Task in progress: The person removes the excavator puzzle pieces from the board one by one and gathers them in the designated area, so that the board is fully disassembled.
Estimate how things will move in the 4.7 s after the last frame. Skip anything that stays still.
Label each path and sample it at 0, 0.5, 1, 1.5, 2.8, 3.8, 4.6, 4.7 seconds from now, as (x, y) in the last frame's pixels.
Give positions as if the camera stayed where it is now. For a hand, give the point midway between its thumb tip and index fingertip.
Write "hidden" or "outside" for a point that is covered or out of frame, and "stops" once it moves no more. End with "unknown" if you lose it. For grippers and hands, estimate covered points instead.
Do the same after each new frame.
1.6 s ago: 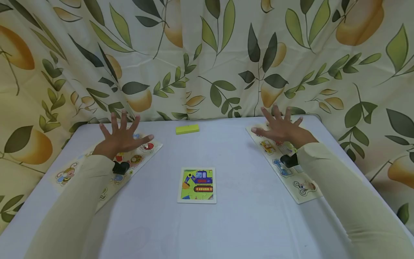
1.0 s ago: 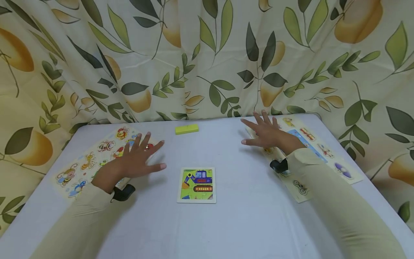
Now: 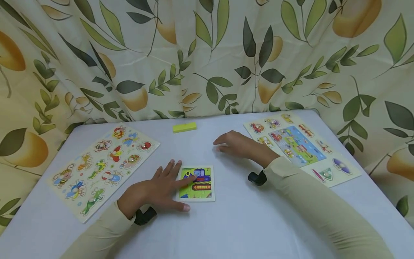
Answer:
right hand: (223, 147) (206, 158) (196, 168) (193, 169) stops

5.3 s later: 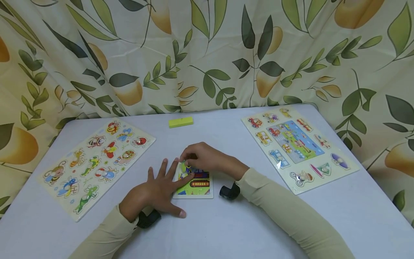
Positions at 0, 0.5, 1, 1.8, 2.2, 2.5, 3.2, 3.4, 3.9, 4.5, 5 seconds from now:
green puzzle piece with excavator arm: (186, 168) (197, 163) (205, 160) (216, 160) stops
right hand: (191, 163) (201, 159) (211, 155) (221, 157) (222, 157) (223, 157) (216, 148) (210, 153) (197, 159) (192, 165) (193, 166)

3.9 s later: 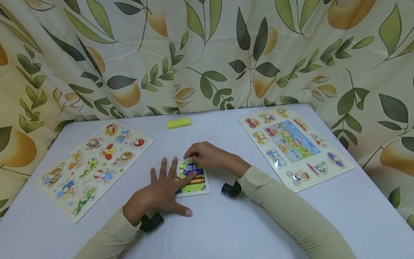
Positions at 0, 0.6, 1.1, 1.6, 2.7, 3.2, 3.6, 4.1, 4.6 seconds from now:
puzzle piece with blue cab window: (191, 167) (191, 167) (191, 167) (191, 167) (188, 168) (189, 164) (189, 163) (190, 160) (200, 157)
right hand: (195, 160) (190, 165) (191, 166) (191, 166) (191, 166) (194, 162) (195, 161) (196, 158) (206, 152)

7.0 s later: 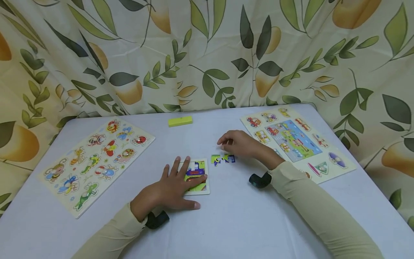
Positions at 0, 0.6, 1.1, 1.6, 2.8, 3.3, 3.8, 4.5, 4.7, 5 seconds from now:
right hand: (227, 146) (210, 157) (206, 159) (206, 161) (205, 165) (205, 165) (203, 161) (203, 161) (204, 160) (208, 157)

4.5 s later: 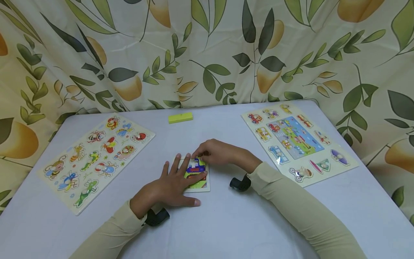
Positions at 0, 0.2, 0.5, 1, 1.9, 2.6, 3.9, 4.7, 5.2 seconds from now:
green and blue corner puzzle piece: (201, 163) (201, 162) (205, 158) (217, 153) (238, 152) (246, 154) stops
right hand: (204, 159) (205, 157) (209, 154) (221, 149) (243, 147) (250, 149) (252, 146) (234, 143) (207, 153)

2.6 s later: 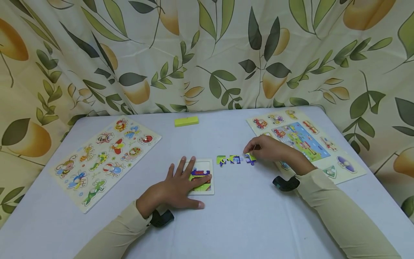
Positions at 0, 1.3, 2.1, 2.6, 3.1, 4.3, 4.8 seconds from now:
right hand: (255, 153) (257, 151) (239, 146) (212, 156) (195, 163) (191, 169) (191, 171)

